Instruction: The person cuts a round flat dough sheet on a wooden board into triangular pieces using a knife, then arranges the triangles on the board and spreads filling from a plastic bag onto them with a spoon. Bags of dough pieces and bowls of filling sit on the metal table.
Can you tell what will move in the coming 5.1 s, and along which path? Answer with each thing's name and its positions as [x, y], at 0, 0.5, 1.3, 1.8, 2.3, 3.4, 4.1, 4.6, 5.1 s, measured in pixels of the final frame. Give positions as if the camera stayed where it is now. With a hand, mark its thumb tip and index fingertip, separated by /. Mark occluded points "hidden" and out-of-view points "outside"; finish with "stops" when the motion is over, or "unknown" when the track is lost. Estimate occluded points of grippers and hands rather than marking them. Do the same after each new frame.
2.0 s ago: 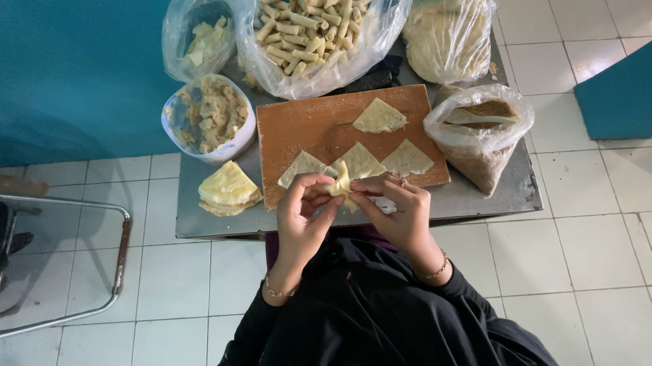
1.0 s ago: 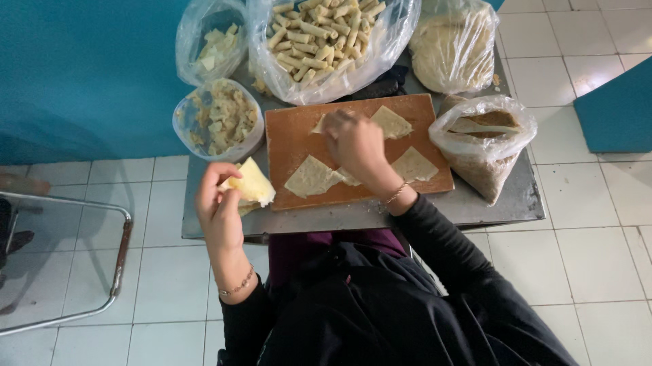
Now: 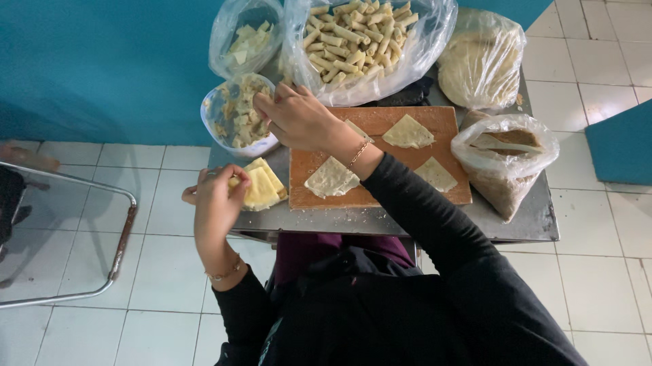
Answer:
left hand: [248, 183]/[245, 182] [265, 176]/[260, 166] [319, 218]/[334, 196] [320, 218]/[333, 196] [320, 218]/[332, 196] [367, 221]/[380, 192] [365, 221]/[381, 195] [364, 221]/[379, 196] [414, 225]/[418, 193]
right hand: [269, 123]/[264, 113] [278, 112]/[269, 97] [356, 186]/[332, 159] [348, 185]/[329, 157] [338, 204]/[327, 176] [408, 189]/[387, 159] [391, 206]/[379, 174] [392, 195]/[382, 158] [440, 194]/[441, 167]

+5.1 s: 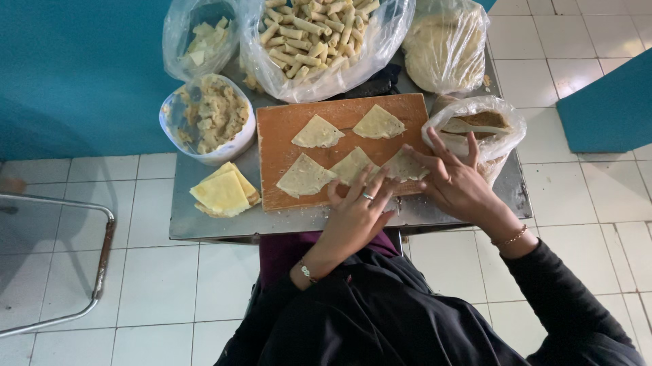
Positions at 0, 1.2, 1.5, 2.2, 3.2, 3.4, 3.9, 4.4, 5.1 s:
right hand: [417, 181]/[416, 154] [409, 187]/[404, 153] [415, 191]/[409, 153] [407, 189]/[403, 150] [415, 190]/[411, 151] [406, 196]/[404, 155] [414, 191]/[418, 170] [419, 184]/[421, 161] [424, 156]/[428, 137]

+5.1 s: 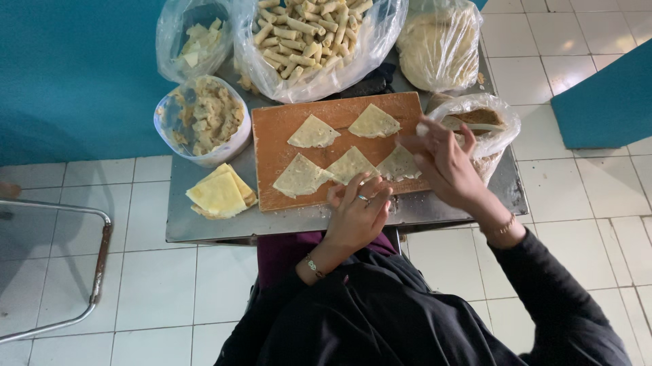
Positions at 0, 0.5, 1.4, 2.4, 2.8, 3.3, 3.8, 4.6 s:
left hand: [387, 205]/[389, 190] [386, 206]/[386, 192] [381, 205]/[384, 189] [364, 204]/[372, 191] [369, 205]/[375, 194] [375, 208]/[382, 193] stops
right hand: [420, 155]/[424, 135] [378, 137]/[374, 114] [380, 132]/[373, 105] [374, 128]/[377, 109] [229, 131]/[227, 117] [197, 134]/[200, 119] [203, 134]/[201, 123] [190, 142]/[193, 133]

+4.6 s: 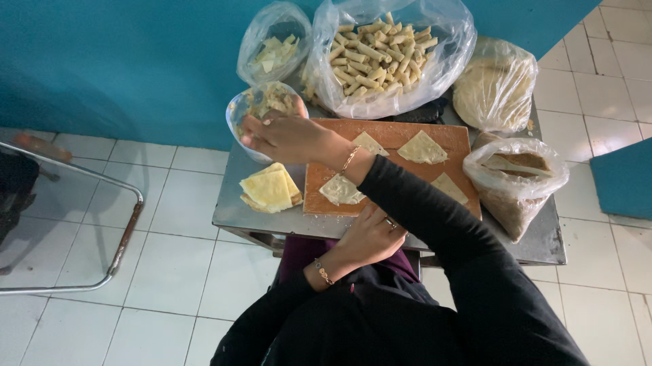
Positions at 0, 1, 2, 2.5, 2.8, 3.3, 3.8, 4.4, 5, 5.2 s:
left hand: [405, 233]/[409, 221] [390, 214]/[391, 203] [377, 184]/[366, 162] [379, 186]/[367, 169] [378, 186]/[368, 165] [378, 184]/[369, 166] [384, 203]/[383, 191] [387, 207]/[387, 197] stops
right hand: [246, 138]/[249, 130] [341, 128]/[327, 120] [377, 157]/[376, 137] [366, 167]/[363, 142] [371, 164]/[371, 134] [372, 165]/[367, 136] [411, 194]/[397, 166] [408, 208]/[397, 178] [429, 156]/[422, 129] [434, 160]/[423, 137]

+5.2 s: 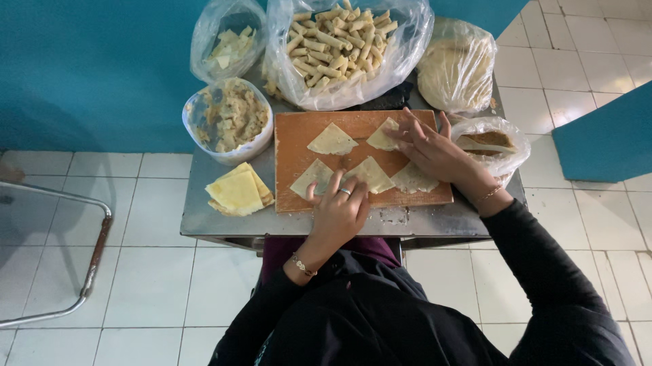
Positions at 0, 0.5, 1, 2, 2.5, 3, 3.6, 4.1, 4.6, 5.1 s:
left hand: [364, 194]/[364, 185] [363, 194]/[363, 185] [365, 194]/[365, 184] [362, 194]/[362, 186] [363, 194]/[363, 183] [362, 192]/[362, 185] [363, 196]/[365, 187] [362, 222]/[372, 208] [369, 227]/[367, 211] [367, 224]/[367, 212]
right hand: [406, 145]/[393, 123] [402, 142]/[392, 117] [420, 144]/[412, 111] [417, 209]/[419, 186] [425, 199]/[423, 166] [408, 219]/[415, 194] [377, 221]/[384, 197] [377, 220]/[400, 183] [372, 232]/[394, 208] [389, 225]/[406, 217]

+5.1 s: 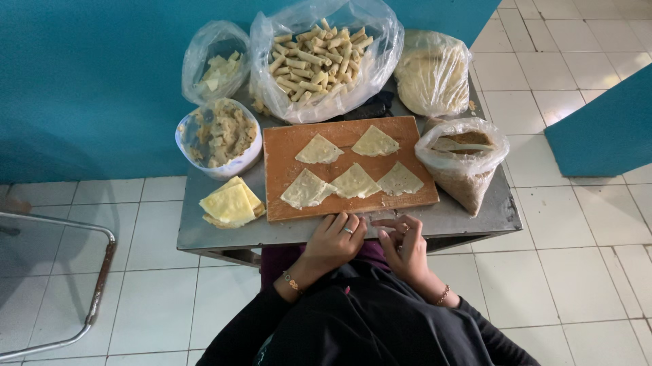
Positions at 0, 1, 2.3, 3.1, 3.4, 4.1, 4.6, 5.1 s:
pale plastic spoon: [461, 145] [461, 145] [461, 145] [461, 145] [461, 145] [466, 145] [475, 135] [489, 146]
right hand: [383, 230]/[399, 221] [382, 234]/[393, 222] [382, 233]/[389, 224] [383, 234]/[389, 223] [387, 230]/[390, 222] [481, 151]/[487, 152] [483, 144]/[487, 146] [503, 147]/[504, 152]

